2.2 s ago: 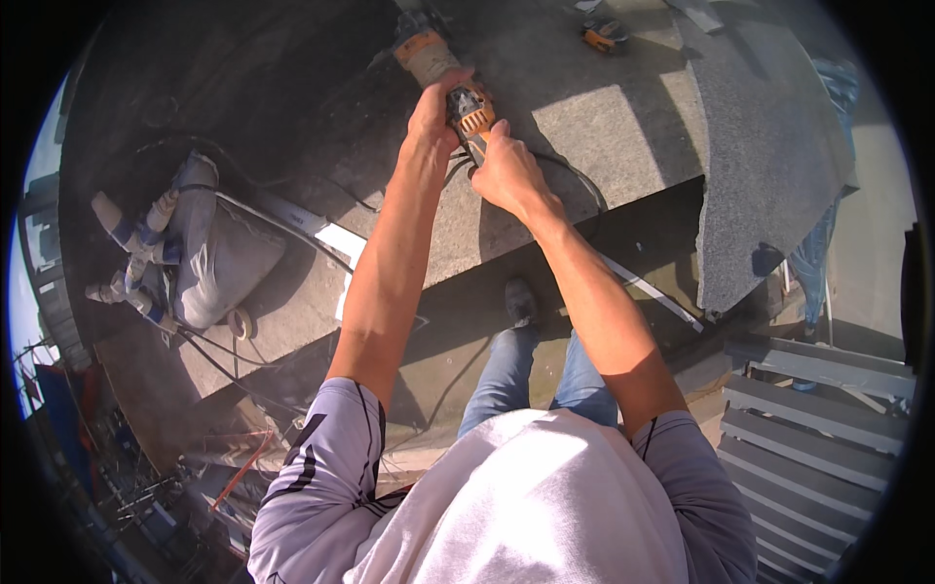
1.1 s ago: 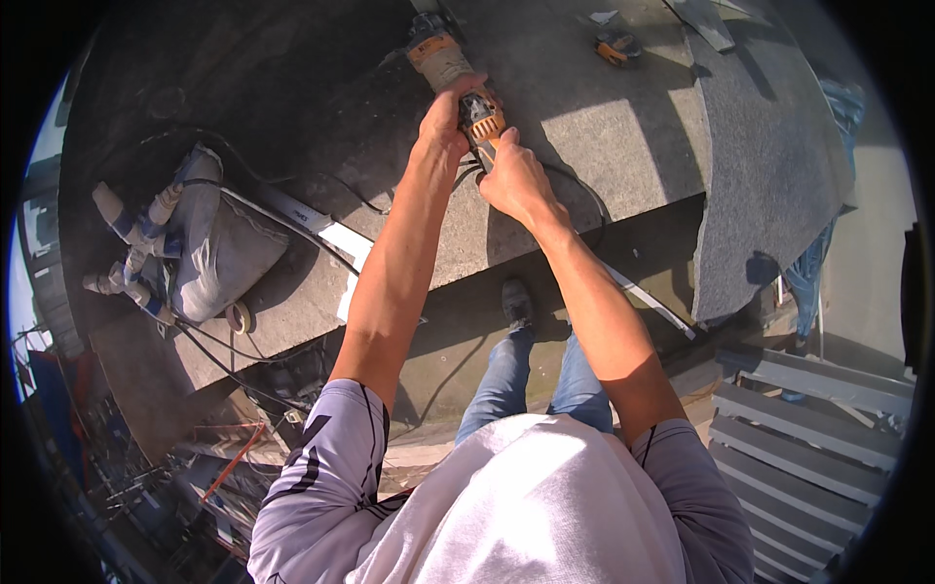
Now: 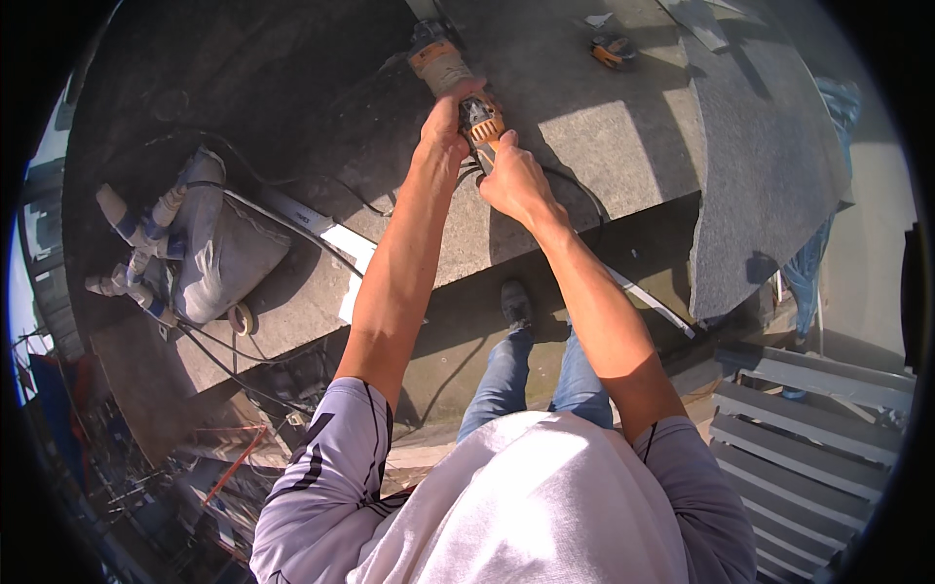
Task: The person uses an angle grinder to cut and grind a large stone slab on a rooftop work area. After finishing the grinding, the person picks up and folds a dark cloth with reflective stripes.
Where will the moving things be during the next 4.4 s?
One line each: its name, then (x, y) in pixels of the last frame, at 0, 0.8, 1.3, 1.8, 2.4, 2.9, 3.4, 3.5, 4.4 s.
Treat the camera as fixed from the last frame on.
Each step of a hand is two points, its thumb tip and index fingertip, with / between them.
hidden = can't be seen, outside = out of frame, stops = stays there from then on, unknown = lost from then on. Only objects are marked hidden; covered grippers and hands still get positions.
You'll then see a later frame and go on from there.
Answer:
orange angle grinder: (462, 91) (463, 94) (462, 95) (462, 94) (467, 97) (476, 118) (423, 279) (421, 284) (451, 220)
left hand: (479, 80)/(479, 87) (480, 80)/(479, 87) (481, 80)/(480, 88) (481, 80)/(479, 88) (483, 80)/(481, 88) (496, 106)/(499, 109) (435, 272)/(449, 264) (426, 270)/(438, 261) (454, 197)/(463, 196)
right hand: (498, 175)/(507, 149) (499, 175)/(508, 149) (499, 176)/(508, 150) (499, 174)/(508, 149) (502, 175)/(513, 146) (506, 210)/(528, 176) (540, 131)/(530, 114) outside unknown

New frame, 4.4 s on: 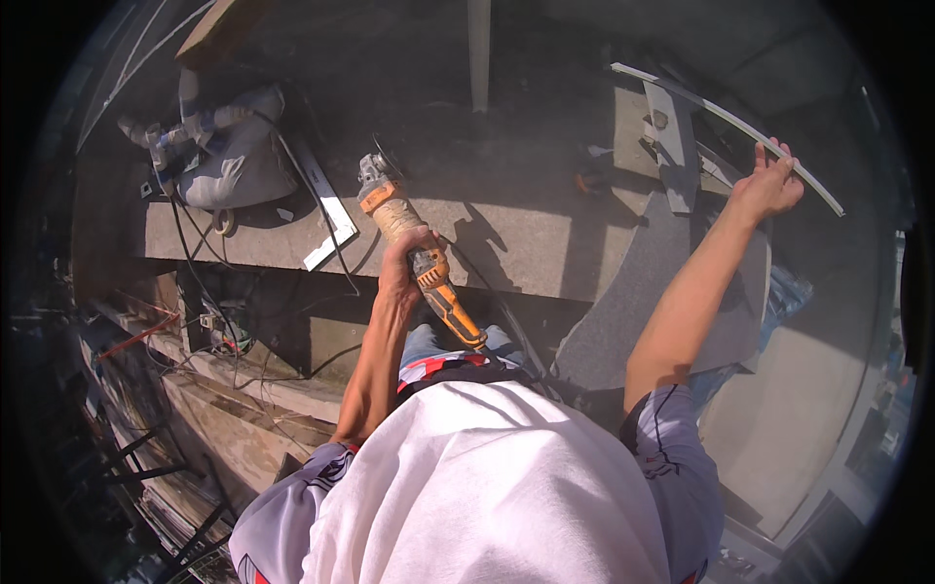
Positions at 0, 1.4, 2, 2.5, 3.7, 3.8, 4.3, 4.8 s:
orange angle grinder: (412, 242) (525, 220) (553, 187) (550, 190) (548, 189) (553, 192) (541, 189) (547, 196)
thin gray stone strip: (742, 126) (715, 183) stops
long pale edge strip: (479, 44) (479, 44) (479, 44) (480, 11) (374, 330) (325, 363) hidden hidden
left hand: (421, 231)/(427, 231) (524, 215)/(547, 217) (467, 15)/outside outside (292, 391)/(284, 382) (293, 435)/(291, 422) (354, 356)/(362, 347) (348, 320)/(357, 316)
right hand: (788, 156)/(791, 160) (529, 272)/(509, 279) (534, 247)/(542, 244) (538, 248)/(545, 242) (541, 245)/(546, 252) (539, 247)/(542, 253) (526, 249)/(547, 245) (523, 267)/(550, 257)

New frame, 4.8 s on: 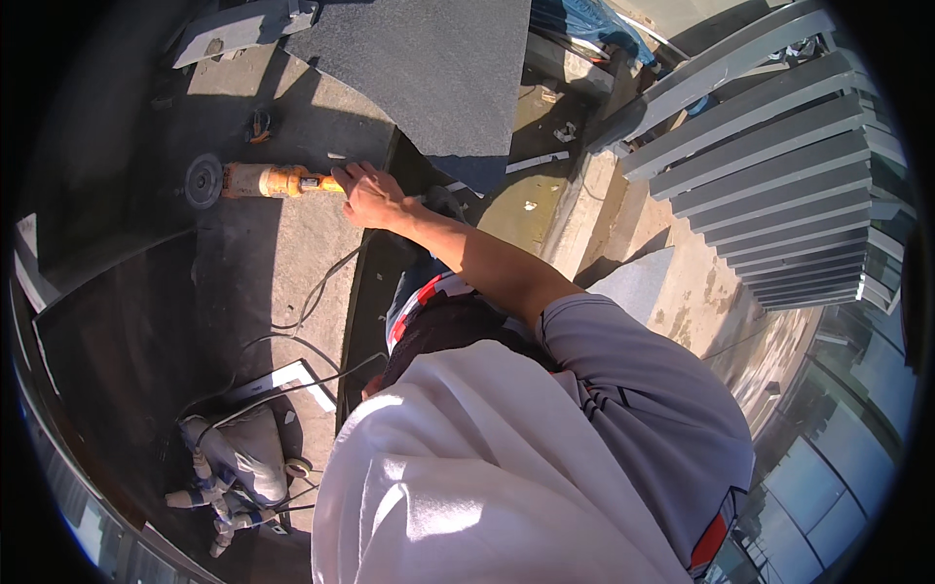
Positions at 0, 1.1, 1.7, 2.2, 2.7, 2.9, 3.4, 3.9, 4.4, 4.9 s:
orange angle grinder: (267, 181) (271, 186) (271, 186) (271, 186) (271, 186) (272, 185) (274, 158) (269, 118) (220, 116) (222, 105)
large dark gray stone slab: (431, 61) (430, 12) outside outside outside stops
left hand: (391, 379)/(391, 368) (471, 206)/(454, 223) (533, 104)/(533, 133) (589, 65)/(573, 78) (395, 128)/(378, 131) (354, 194)/(342, 198) (271, 175)/(279, 177) (239, 113)/(243, 127) (194, 94)/(189, 125) (262, 73)/(266, 98)
right hand: (346, 204)/(339, 173) (509, 43)/(524, 48) outside outside (362, 85)/(357, 86) (317, 190)/(298, 153) (307, 155)/(293, 131) (351, 89)/(314, 78) (314, 96)/(299, 79) (300, 91)/(281, 85)

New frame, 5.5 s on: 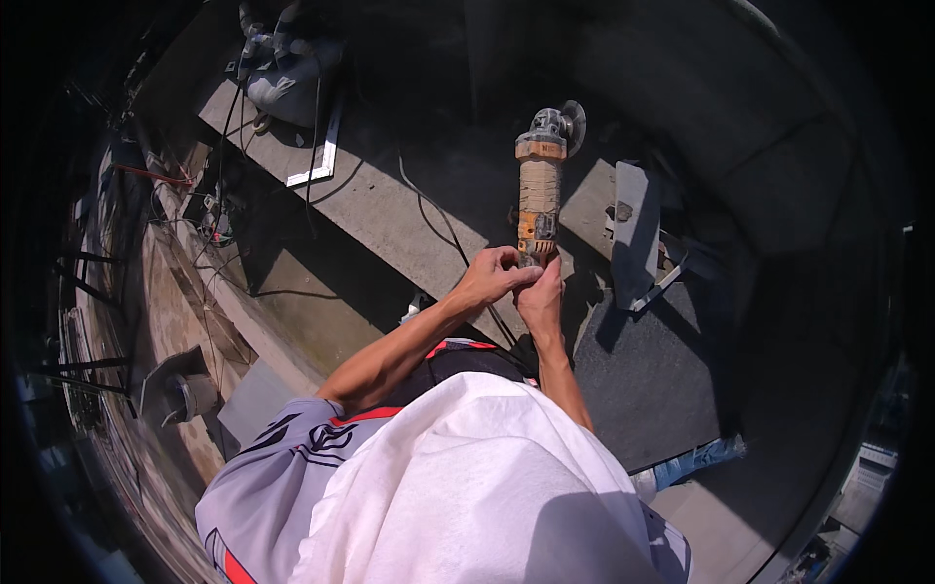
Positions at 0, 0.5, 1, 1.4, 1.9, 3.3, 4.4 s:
orange angle grinder: (539, 201) (493, 148) (444, 23) (444, 26) (450, 29) (449, 33) (452, 41)
left hand: (537, 273)/(530, 264) (508, 115)/(500, 110) outside outside outside outside (478, 28)/(463, 29)
right hand: (519, 270)/(539, 247) (483, 232)/(505, 212) (435, 108)/(470, 84) (434, 106)/(471, 83) (436, 111)/(475, 83) (442, 113)/(478, 92) (448, 121)/(478, 99)

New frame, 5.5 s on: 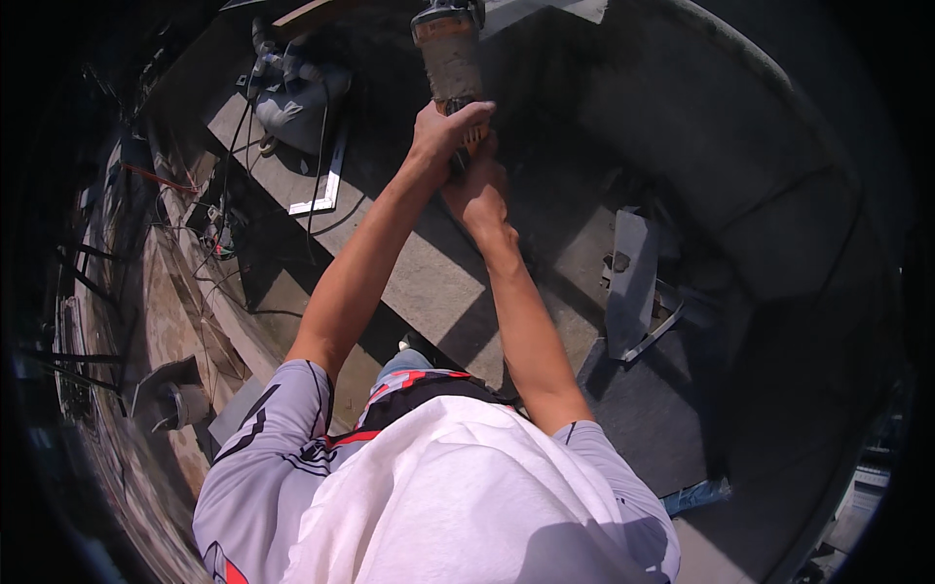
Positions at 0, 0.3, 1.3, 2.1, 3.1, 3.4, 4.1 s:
left hand: (489, 106)/(474, 105) (490, 110)/(474, 107) (490, 105)/(476, 101) (489, 101)/(478, 98) (477, 67)/(477, 73) (474, 83)/(477, 84) (480, 84)/(476, 84)
right hand: (442, 163)/(479, 136) (444, 171)/(481, 142) (447, 171)/(481, 148) (444, 165)/(481, 143) (445, 165)/(478, 132) (447, 175)/(479, 147) (449, 181)/(475, 153)

